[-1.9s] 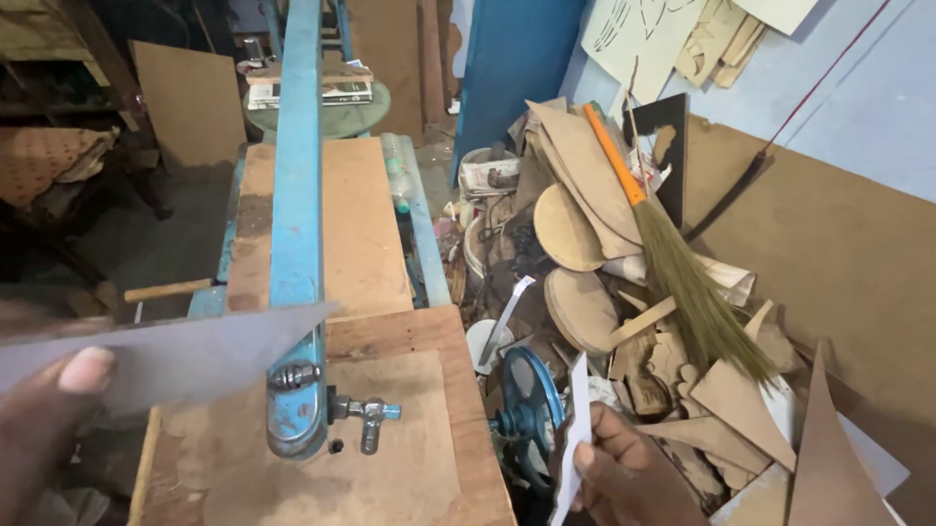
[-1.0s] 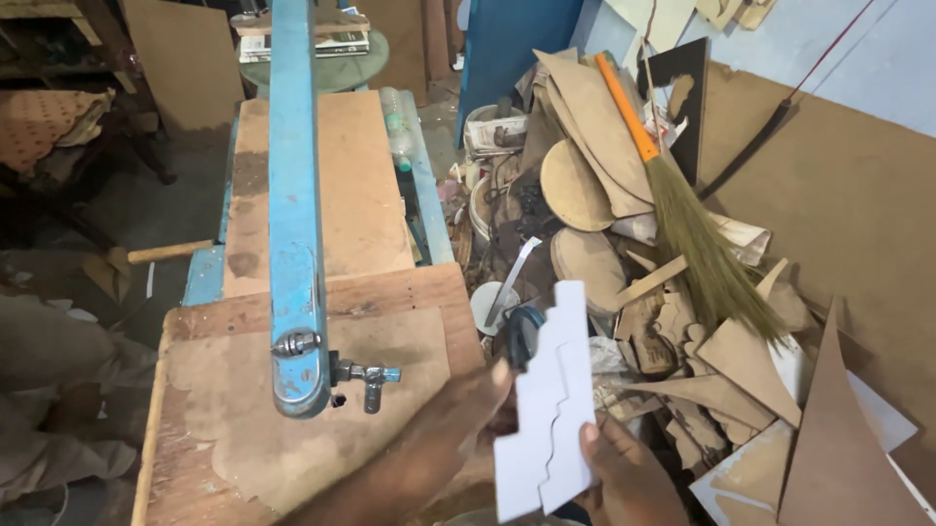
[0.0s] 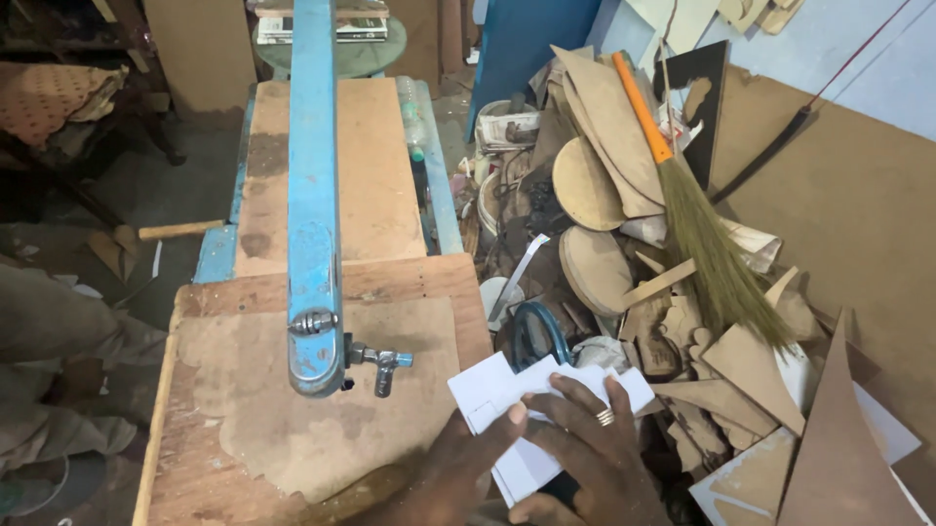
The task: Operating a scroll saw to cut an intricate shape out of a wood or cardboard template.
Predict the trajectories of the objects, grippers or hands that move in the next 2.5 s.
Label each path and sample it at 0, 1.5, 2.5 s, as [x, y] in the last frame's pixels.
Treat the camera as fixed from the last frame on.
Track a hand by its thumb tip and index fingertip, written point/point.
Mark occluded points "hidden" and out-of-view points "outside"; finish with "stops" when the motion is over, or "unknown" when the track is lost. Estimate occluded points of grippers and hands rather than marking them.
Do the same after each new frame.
smaller white stepped cutout: [522, 460] [518, 435] [514, 446]
left hand: [512, 412]/[526, 387] [550, 444]/[558, 407] [520, 442]/[530, 407]
right hand: [515, 513]/[523, 425] [511, 524]/[545, 421] [581, 455]/[578, 412]

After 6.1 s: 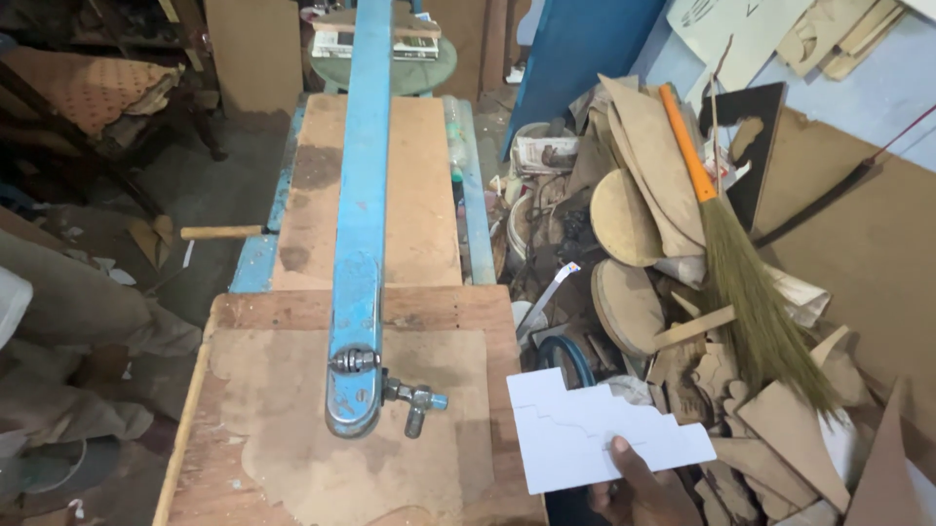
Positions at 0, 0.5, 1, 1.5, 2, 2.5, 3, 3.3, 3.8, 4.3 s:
larger white stepped cutout: [592, 413] [592, 418] [548, 463] [601, 446] [601, 426] [573, 414] [576, 422] [573, 418] [572, 408] [582, 431]
smaller white stepped cutout: [567, 454] [563, 459] outside [552, 502] [559, 482] [533, 459] [542, 467] [555, 471] [540, 458] [553, 480]
red pencil: hidden hidden hidden [614, 404] [666, 427] [714, 448] [729, 442] [585, 453] [654, 514] outside
right hand: [613, 434]/[601, 428] [614, 440]/[598, 435] [614, 490]/[595, 459] [646, 487]/[623, 438] [642, 461]/[603, 426] [709, 469]/[685, 459] [666, 487]/[692, 437] [592, 523]/[602, 460] [668, 489]/[650, 477] [631, 476]/[600, 482]

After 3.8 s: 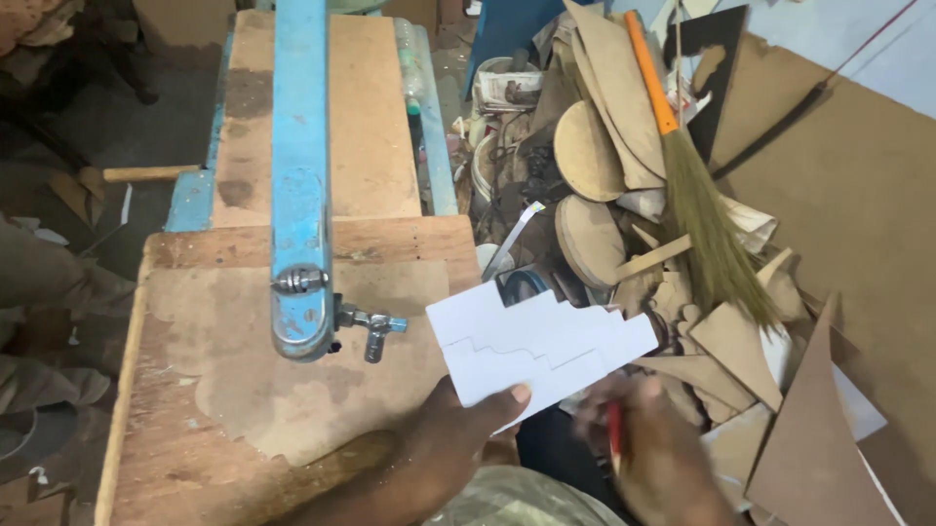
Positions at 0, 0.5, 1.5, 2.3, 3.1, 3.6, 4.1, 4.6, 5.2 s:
larger white stepped cutout: [537, 330] [547, 350] [556, 355] [558, 352] [547, 357] [547, 357] [545, 358] [551, 362] [556, 365]
smaller white stepped cutout: [506, 378] [518, 398] [525, 397] [526, 400] [523, 397] [520, 395] [520, 396] [529, 400] [533, 400]
red pencil: [616, 427] [591, 441] [563, 359] [561, 358] [607, 352] [608, 352] [603, 351] [603, 354] [612, 357]
left hand: [519, 388]/[522, 375] [536, 411]/[561, 401] [545, 413]/[562, 403] [549, 424]/[560, 412] [527, 407]/[533, 420] [523, 408]/[532, 417] [522, 407]/[526, 423] [529, 409]/[537, 416] [536, 410]/[540, 408]
right hand: [629, 403]/[614, 395] [593, 391]/[565, 400] [542, 467]/[559, 369] [545, 465]/[558, 372] [611, 428]/[606, 378] [616, 427]/[609, 378] [616, 425]/[606, 379] [612, 434]/[605, 382] [612, 435]/[607, 385]

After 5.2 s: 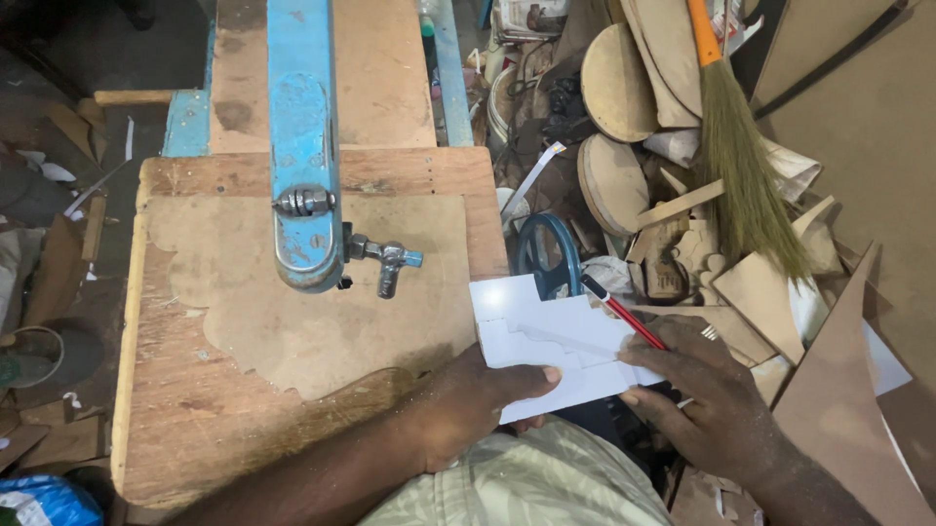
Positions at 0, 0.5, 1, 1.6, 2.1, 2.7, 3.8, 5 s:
larger white stepped cutout: [573, 326] [572, 327] [571, 326] [560, 318] [556, 313] [563, 323] [603, 377] [593, 368]
smaller white stepped cutout: [547, 361] [544, 361] [543, 361] [532, 351] [530, 351] [538, 358] [569, 419] [569, 429]
red pencil: [633, 320] [630, 322] [630, 322] [601, 321] [548, 302] [629, 301] [760, 246] [729, 358]
left hand: [552, 372]/[554, 370] [550, 372]/[554, 375] [550, 373]/[555, 374] [544, 362]/[550, 374] [541, 360]/[555, 344] [543, 369]/[550, 372] [570, 436]/[577, 417] [570, 457]/[561, 448]
right hand: [628, 400]/[626, 349] [625, 402]/[626, 348] [627, 399]/[626, 348] [580, 422]/[596, 339] [526, 419]/[550, 333] [612, 401]/[623, 336] [721, 315]/[701, 274] [642, 383]/[626, 373]

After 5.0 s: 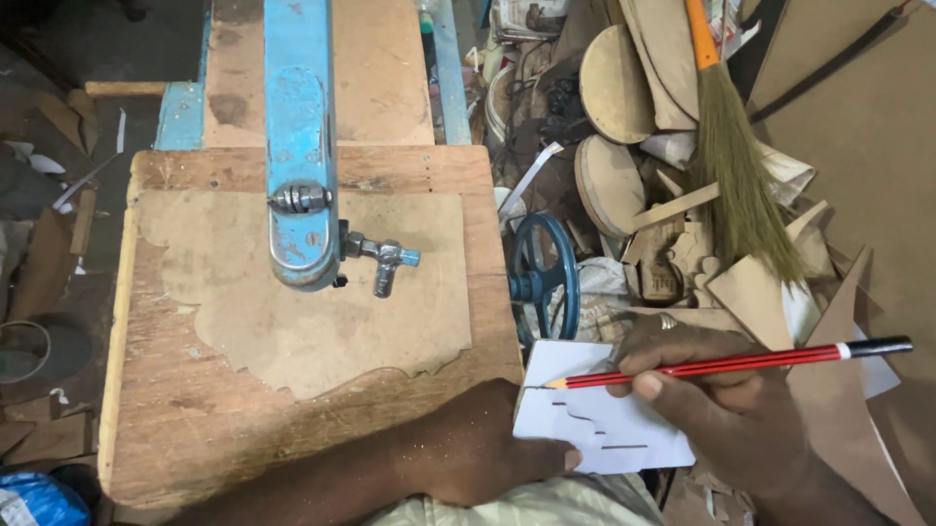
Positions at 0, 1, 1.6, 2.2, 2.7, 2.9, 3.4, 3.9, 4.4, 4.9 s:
red pencil: [728, 364] [745, 391] [744, 398] [763, 391] [754, 398] [756, 399] [768, 415] [767, 396] [761, 411] [777, 429]
right hand: [641, 389]/[625, 378] [641, 406]/[630, 395] [644, 412]/[631, 402] [656, 403]/[644, 395] [650, 411]/[638, 402] [656, 416]/[645, 405] [673, 429]/[659, 416] [676, 409]/[660, 400] [666, 416]/[650, 404] [679, 432]/[667, 425]

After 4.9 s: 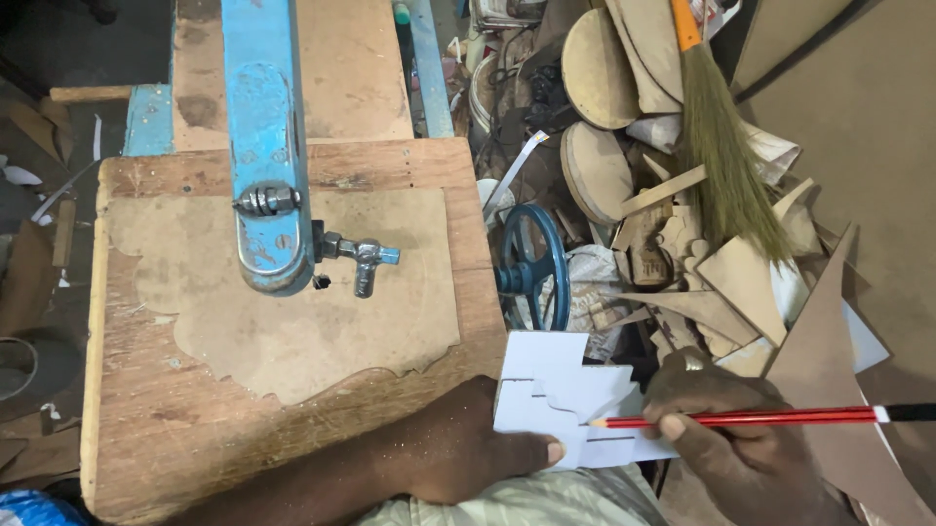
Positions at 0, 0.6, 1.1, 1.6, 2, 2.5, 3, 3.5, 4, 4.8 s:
red pencil: [768, 418] [763, 425] [776, 415] [757, 421] [784, 436] [823, 443] [815, 421] [782, 419] [799, 409] [776, 424]
right hand: [672, 424]/[661, 417] [675, 430]/[657, 414] [677, 420]/[662, 413] [665, 434]/[648, 426] [681, 435]/[670, 432] [728, 444]/[717, 440] [717, 427]/[709, 429] [693, 438]/[694, 445] [707, 423]/[699, 432] [672, 434]/[663, 428]

